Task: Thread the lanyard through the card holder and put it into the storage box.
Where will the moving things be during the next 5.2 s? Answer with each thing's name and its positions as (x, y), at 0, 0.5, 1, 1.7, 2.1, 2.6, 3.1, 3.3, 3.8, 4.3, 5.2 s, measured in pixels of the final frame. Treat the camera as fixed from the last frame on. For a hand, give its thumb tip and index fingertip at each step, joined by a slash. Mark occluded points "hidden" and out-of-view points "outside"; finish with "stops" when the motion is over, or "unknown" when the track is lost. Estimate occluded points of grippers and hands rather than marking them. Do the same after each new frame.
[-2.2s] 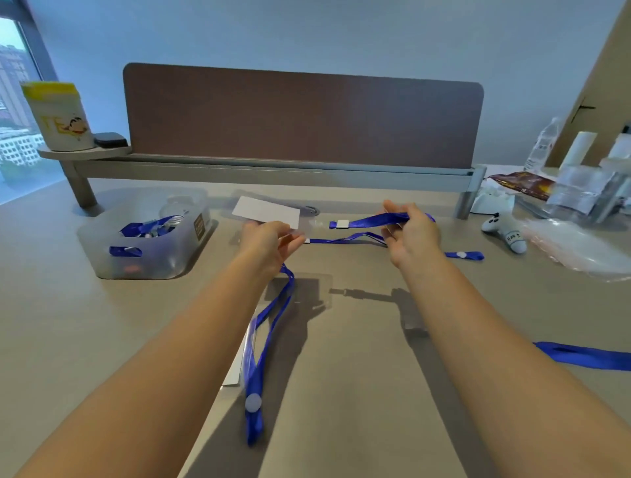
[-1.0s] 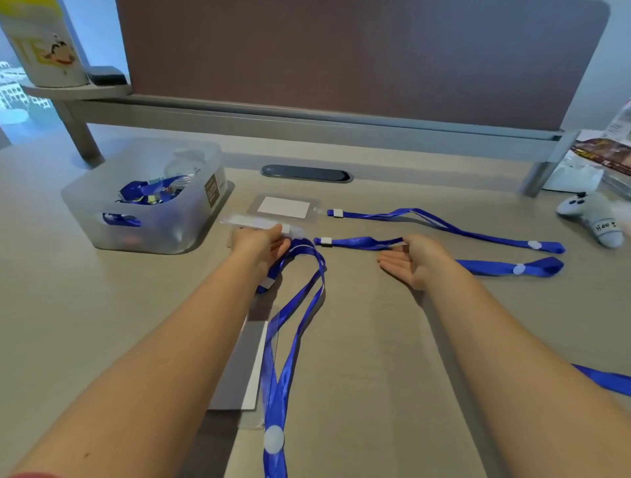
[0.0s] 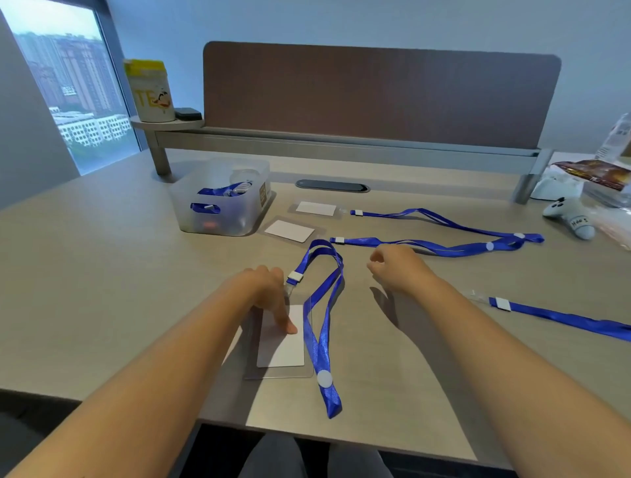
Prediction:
clear card holder with white card: (281, 338) (269, 280) (275, 257) (302, 235) (294, 240) (287, 252) (303, 254) (308, 254) (291, 232) (242, 174) (251, 244)
blue lanyard with white buckle: (321, 310) (324, 313) (324, 304) (323, 314) (307, 312) (305, 313) (298, 310) (300, 310) (310, 301) (312, 307) (319, 311)
left hand: (293, 328)/(278, 284) (284, 239)/(293, 225) (290, 218)/(304, 207) (308, 200)/(307, 195) (296, 237)/(299, 219) (296, 218)/(295, 213) (297, 178)/(300, 188) (295, 179)/(300, 189) (294, 176)/(294, 174) (248, 176)/(242, 177) (249, 225)/(250, 229)
right hand: (369, 260)/(369, 260) (338, 238)/(336, 206) (316, 227)/(314, 229) (316, 196)/(324, 204) (319, 211)/(318, 217) (317, 203)/(309, 206) (315, 185)/(308, 190) (312, 185)/(308, 187) (307, 179)/(299, 187) (288, 170)/(287, 179) (329, 275)/(314, 250)

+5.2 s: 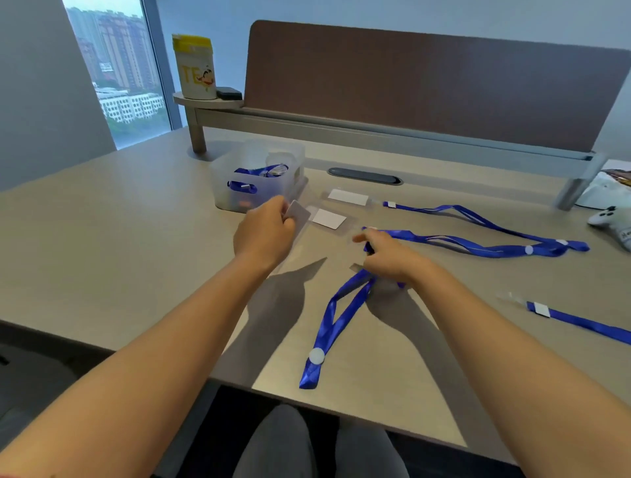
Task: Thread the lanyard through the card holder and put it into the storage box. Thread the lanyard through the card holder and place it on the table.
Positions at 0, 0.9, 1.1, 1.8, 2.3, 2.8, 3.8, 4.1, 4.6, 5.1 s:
clear card holder with white card: (295, 225) (243, 206) (219, 188) (198, 137) (250, 126) (429, 222) (438, 258) (437, 237) (439, 225) (423, 233)
blue lanyard with white buckle: (350, 299) (347, 256) (313, 203) (242, 165) (255, 172) stops
blue lanyard with black buckle: (596, 327) (596, 327) (596, 327) (596, 327) (596, 327) (596, 327) (589, 354) (577, 362) (567, 357) (555, 348)
left hand: (290, 206)/(289, 211) (236, 189)/(235, 193) (211, 165)/(208, 166) (188, 122)/(188, 127) (241, 121)/(239, 120) (419, 215)/(423, 210) (440, 226)/(444, 212) (439, 221)/(438, 205) (426, 231)/(449, 220) (436, 227)/(445, 208)
right hand: (364, 263)/(349, 238) (323, 228)/(334, 244) (303, 175)/(304, 184) (254, 149)/(260, 151) (305, 164)/(306, 165) (502, 265)/(495, 271) (477, 236)/(471, 251) (467, 234)/(462, 244) (468, 204)/(452, 232) (445, 222)/(441, 228)

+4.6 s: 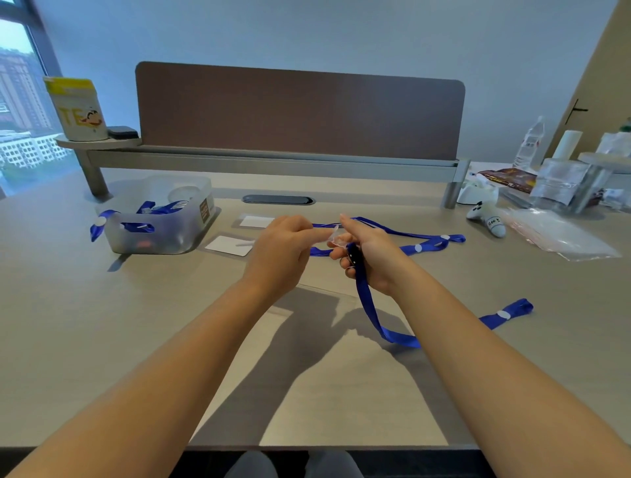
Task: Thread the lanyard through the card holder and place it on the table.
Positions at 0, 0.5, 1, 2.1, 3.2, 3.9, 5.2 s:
clear card holder with white card: (317, 239) (305, 248) (314, 272) (282, 255) (351, 199) (259, 255) (219, 288)
blue lanyard with black buckle: (404, 339) (394, 333) (394, 327) (373, 324) (502, 244) (438, 283) (367, 280)
left hand: (307, 246)/(325, 234) (313, 242)/(320, 223) (311, 232)/(311, 232) (276, 243)/(287, 266) (374, 204)/(376, 204) (273, 269)/(276, 264) (282, 260)/(269, 250)
right hand: (335, 217)/(326, 244) (320, 236)/(314, 242) (311, 239)/(305, 247) (309, 229)/(297, 236) (469, 206)/(447, 205) (398, 265)/(376, 277) (359, 253)/(375, 255)

